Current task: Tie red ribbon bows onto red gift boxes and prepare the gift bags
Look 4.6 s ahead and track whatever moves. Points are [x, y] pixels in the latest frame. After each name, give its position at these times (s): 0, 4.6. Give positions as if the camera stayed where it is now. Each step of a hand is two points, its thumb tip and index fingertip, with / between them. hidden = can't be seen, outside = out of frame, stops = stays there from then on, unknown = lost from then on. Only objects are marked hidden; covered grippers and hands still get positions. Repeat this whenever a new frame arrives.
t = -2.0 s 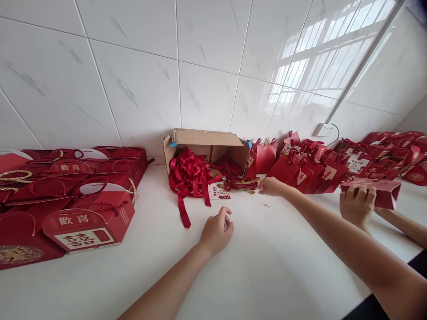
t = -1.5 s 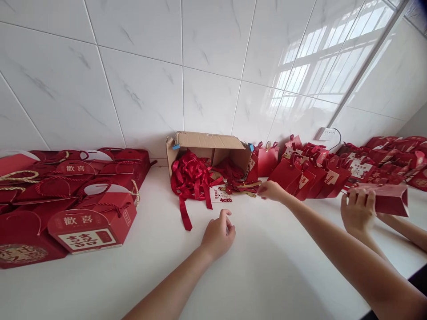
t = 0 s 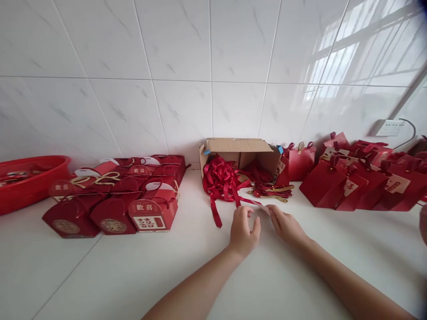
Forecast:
white card with red print: [257, 205] [264, 180]
red gift box with gold medallion: [71, 216] [92, 232]
red gift box with gold medallion: [115, 216] [132, 224]
red gift box with red cord handle: [153, 212] [168, 217]
left hand: [257, 218]/[255, 214] [20, 213]/[49, 201]
right hand: [270, 215]/[264, 211] [209, 188]/[211, 182]

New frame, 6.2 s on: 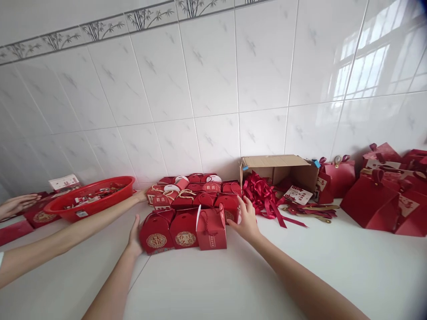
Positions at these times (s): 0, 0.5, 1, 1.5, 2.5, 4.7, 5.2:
red gift box with gold medallion: [157, 232] [156, 234] [157, 234] [157, 235] [187, 230] [204, 223] [204, 223]
red gift box with gold medallion: [185, 229] [186, 231] [186, 231] [186, 231] [218, 226] [231, 229] [230, 228]
red gift box with red cord handle: [211, 228] [212, 229] [212, 229] [212, 229] [236, 204] [232, 199] [230, 199]
red gift box with white label and gold cord: [159, 199] [159, 199] [159, 199] [159, 199] [159, 199] [171, 206] [167, 205]
small red gift box with gold emblem: [229, 208] [229, 188] stops
small dark red gift box: [231, 188] [227, 187] [228, 166] [230, 178] stops
right hand: [230, 219]/[237, 197] [233, 212]/[225, 185] [228, 170]/[225, 149] [232, 192]/[230, 187] [243, 216]/[249, 205] [245, 206]/[240, 200] [246, 206]/[239, 206]

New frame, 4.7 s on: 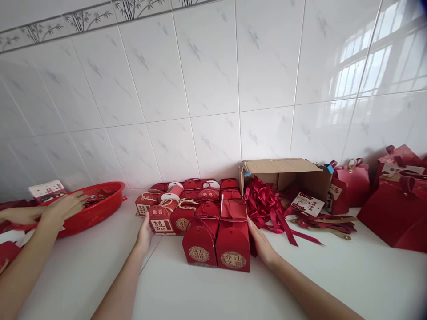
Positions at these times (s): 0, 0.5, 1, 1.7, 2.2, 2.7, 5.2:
red gift box with white label and gold cord: [162, 220] [157, 219] [161, 229] [173, 219] [165, 219] hidden hidden
left hand: [148, 212]/[156, 208] [140, 207]/[139, 203] [227, 267]/[229, 239] [176, 201]/[174, 200] [183, 207]/[173, 208] unknown
right hand: [250, 221]/[243, 212] [251, 222]/[242, 219] [256, 240]/[248, 238] [296, 260]/[285, 250] [294, 259]/[285, 249] [295, 259]/[285, 250] [294, 258]/[287, 246]

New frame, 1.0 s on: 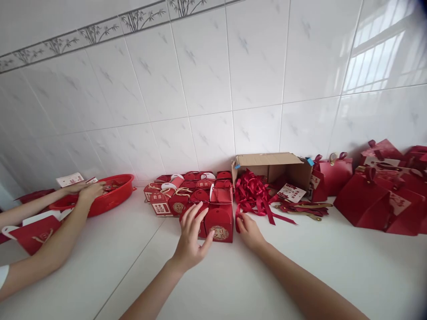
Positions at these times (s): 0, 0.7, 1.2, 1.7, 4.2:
red gift box with white label and gold cord: [161, 204] [171, 200] [167, 203] hidden hidden
left hand: [210, 232]/[210, 212] [173, 186]/[172, 186] [182, 194]/[173, 195] unknown
right hand: [238, 218]/[233, 217] [270, 233]/[263, 227] stops

